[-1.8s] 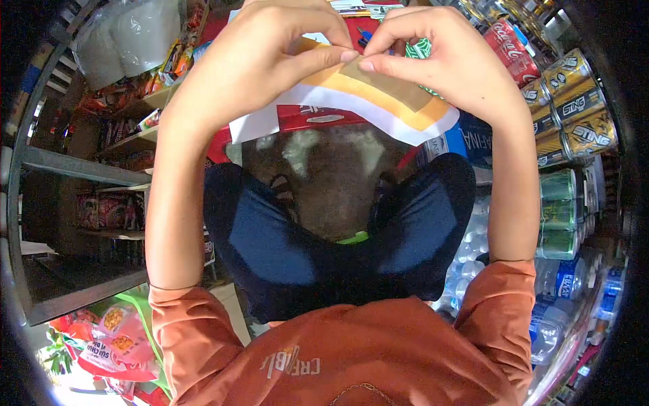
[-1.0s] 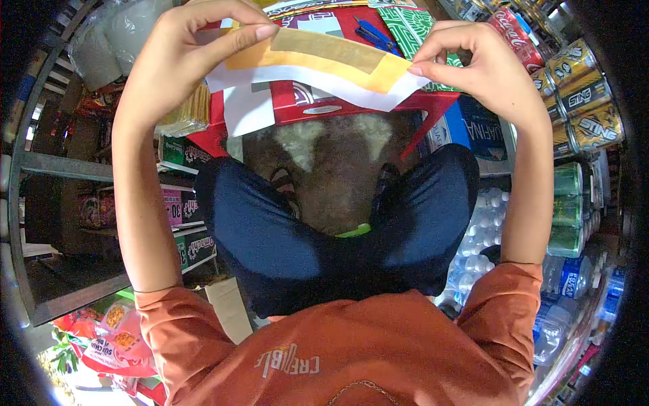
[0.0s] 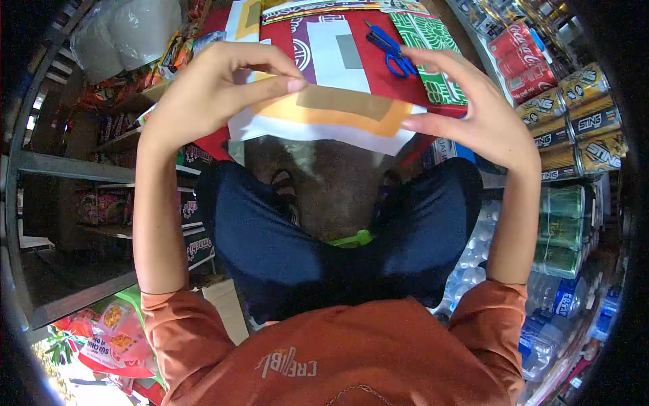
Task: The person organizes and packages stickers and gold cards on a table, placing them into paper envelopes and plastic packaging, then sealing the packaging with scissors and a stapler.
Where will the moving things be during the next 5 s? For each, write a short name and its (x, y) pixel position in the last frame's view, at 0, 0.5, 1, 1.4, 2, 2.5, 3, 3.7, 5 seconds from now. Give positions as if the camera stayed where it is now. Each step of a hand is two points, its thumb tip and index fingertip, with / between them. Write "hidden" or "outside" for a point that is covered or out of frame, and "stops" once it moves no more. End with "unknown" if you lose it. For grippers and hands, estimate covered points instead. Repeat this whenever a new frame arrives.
white paper sheet with orange and gold patch: (330, 112) (331, 79) (336, 66) (336, 67) (337, 67) (337, 67) (334, 62) (322, 43) (318, 31)
white paper sheets with silver patch: (338, 55) (338, 55) (338, 55) (338, 55) (338, 55) (338, 55) (330, 39) outside outside
left hand: (293, 87)/(291, 85) (325, 0)/outside (330, 75)/(322, 48) (336, 82)/(326, 56) (339, 83)/(325, 54) (338, 81)/(324, 53) (335, 77)/(316, 49) (319, 41)/(320, 40) (285, 22)/(311, 28)
right hand: (413, 119)/(414, 63) (337, 56)/(339, 60) (348, 49)/(356, 41) (344, 50)/(357, 43) (339, 50)/(357, 43) (347, 44)/(359, 40) (336, 42)/(338, 38) (357, 0)/(352, 2) outside

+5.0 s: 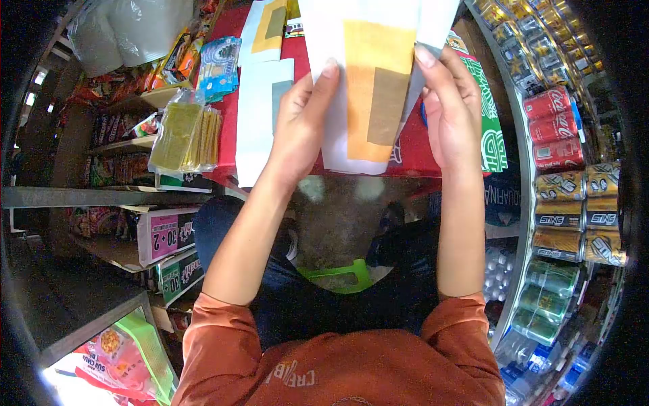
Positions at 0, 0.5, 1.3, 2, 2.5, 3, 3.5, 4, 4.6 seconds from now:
white paper sheet with orange and gold patch: (368, 86) (354, 79) (365, 83) (358, 88) (369, 100) (400, 106) (413, 102) (430, 101) (435, 101)
white paper sheets with silver patch: (431, 36) (414, 32) (420, 36) (400, 43) (421, 43) (465, 54) (484, 60) (481, 99) (488, 101)
left hand: (328, 64)/(356, 72) (309, 55)/(343, 60) (343, 70)/(360, 73) (331, 64)/(343, 65) (345, 72)/(354, 74) (392, 116)/(394, 112) (411, 129)/(408, 120) (413, 157)/(413, 150) (409, 157)/(410, 155)
right hand: (420, 56)/(408, 45) (408, 62)/(394, 53) (394, 60)/(390, 45) (384, 63)/(373, 50) (395, 57)/(388, 48) (442, 50)/(433, 43) (459, 51)/(454, 44) (482, 50)/(470, 40) (491, 50)/(477, 37)

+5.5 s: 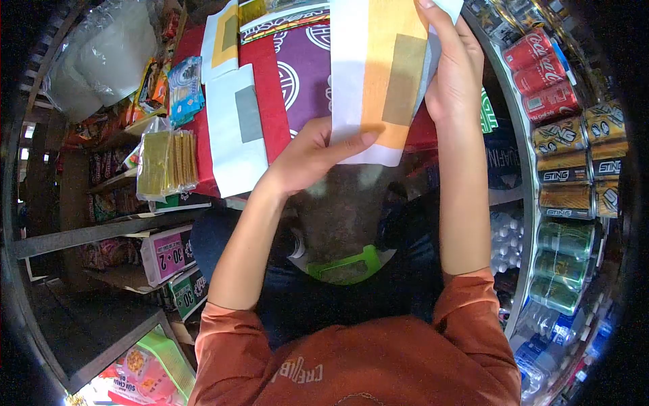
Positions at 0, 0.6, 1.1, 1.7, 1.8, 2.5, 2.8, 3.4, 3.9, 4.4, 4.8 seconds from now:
white paper sheet with orange and gold patch: (381, 71) (349, 77) (325, 81) (323, 91) (322, 91) (322, 88) (323, 89) (313, 87) stops
white paper sheets with silver patch: (431, 56) (389, 60) (353, 62) (339, 62) (338, 62) (337, 63) (336, 62) (335, 65) (335, 65) hidden hidden
left hand: (371, 137)/(378, 131) (325, 104)/(325, 104) (307, 97)/(307, 105) (298, 99)/(301, 105) (298, 98)/(301, 104) (298, 103)/(289, 95) (291, 104)/(285, 94) (288, 104)/(284, 92) (286, 103)/(285, 94) (232, 65)/(240, 57) (180, 81)/(175, 67)
right hand: outside (369, 2)/(359, 1) (330, 32)/(338, 28) (337, 86)/(356, 57) (338, 86)/(356, 56) (337, 82)/(355, 52) (336, 82)/(355, 55) (334, 83)/(351, 56) (330, 85)/(347, 60) (280, 79)/(294, 52) (190, 82)/(199, 75)

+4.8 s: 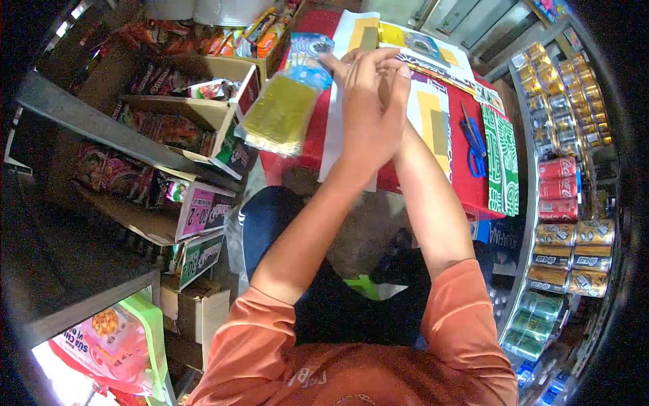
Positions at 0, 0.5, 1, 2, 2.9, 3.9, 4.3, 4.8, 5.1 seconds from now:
bunch of blue paper banknotes: hidden (313, 49) (351, 49) (463, 137) (439, 89) (436, 91) (453, 96) (475, 137) (479, 133)
left hand: (405, 72)/(392, 53) (385, 68)/(376, 50) (383, 72)/(380, 60) (463, 129)/(458, 134) (431, 77)/(433, 77) (430, 81)/(430, 86) (445, 93)/(442, 90) (475, 135)/(471, 135) (479, 144)/(474, 143)
right hand: (349, 63)/(353, 62) (337, 55)/(332, 45) (363, 51)/(371, 37) (471, 153)/(463, 145) (317, 61)/(340, 61) (365, 53)/(357, 57) (456, 110)/(451, 96) (486, 151)/(479, 136) (486, 148)/(478, 131)

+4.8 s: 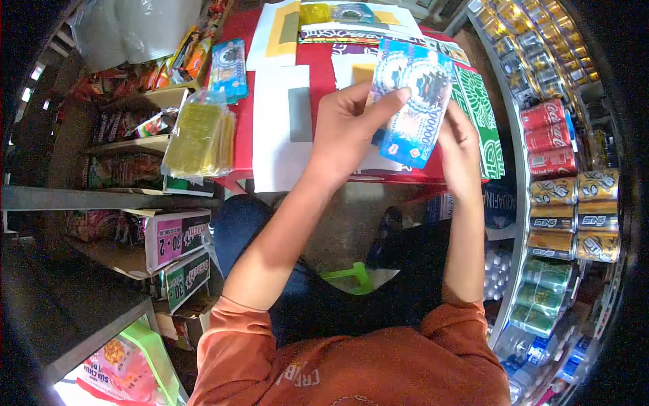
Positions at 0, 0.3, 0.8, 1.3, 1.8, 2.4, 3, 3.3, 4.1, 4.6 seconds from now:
bunch of blue paper banknotes: (412, 101) (415, 95) (403, 109) (403, 102) (407, 104) (408, 104) (409, 106) (407, 105) (408, 103) (389, 111)
left hand: (404, 100)/(404, 101) (413, 109)/(410, 109) (381, 89)/(370, 71) (389, 96)/(386, 82) (399, 107)/(398, 93) (398, 107)/(399, 98) (400, 109)/(398, 95) (397, 108)/(397, 98) (398, 115)/(394, 101) (382, 111)/(363, 82)
right hand: (432, 115)/(422, 98) (429, 112)/(420, 93) (414, 113)/(408, 98) (416, 110)/(412, 94) (419, 107)/(416, 93) (419, 109)/(416, 95) (419, 110)/(417, 96) (418, 110)/(415, 97) (421, 106)/(416, 96) (402, 122)/(410, 99)

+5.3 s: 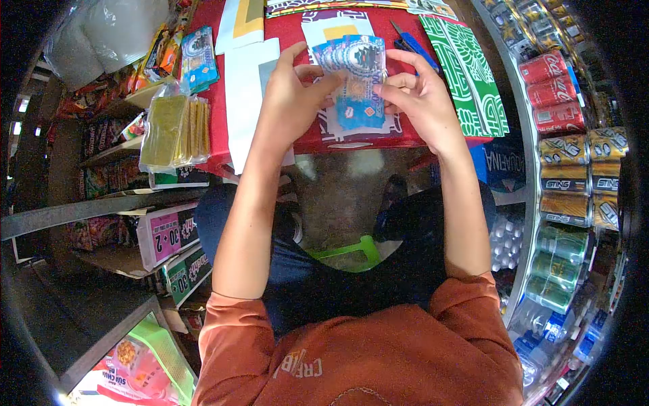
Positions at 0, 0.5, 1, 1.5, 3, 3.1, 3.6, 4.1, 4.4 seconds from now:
clear plastic packet of gold cards: (163, 129) (163, 129) (163, 129) (163, 129) (166, 120) (164, 117) (215, 67) (385, 97) (384, 108)
left hand: (343, 76)/(307, 49) (334, 77)/(305, 48) (331, 82)/(317, 56) (331, 89)/(322, 59) (184, 118)/(136, 100) (182, 120)/(135, 107) (256, 89)/(172, 25) (380, 130)/(377, 65) (377, 138)/(380, 79)
right hand: (377, 89)/(387, 58) (376, 92)/(388, 57) (374, 95)/(386, 59) (375, 99)/(385, 58) (358, 94)/(367, 53) (354, 99)/(364, 55) (401, 79)/(400, 34) (447, 90)/(434, 82) (422, 108)/(412, 107)

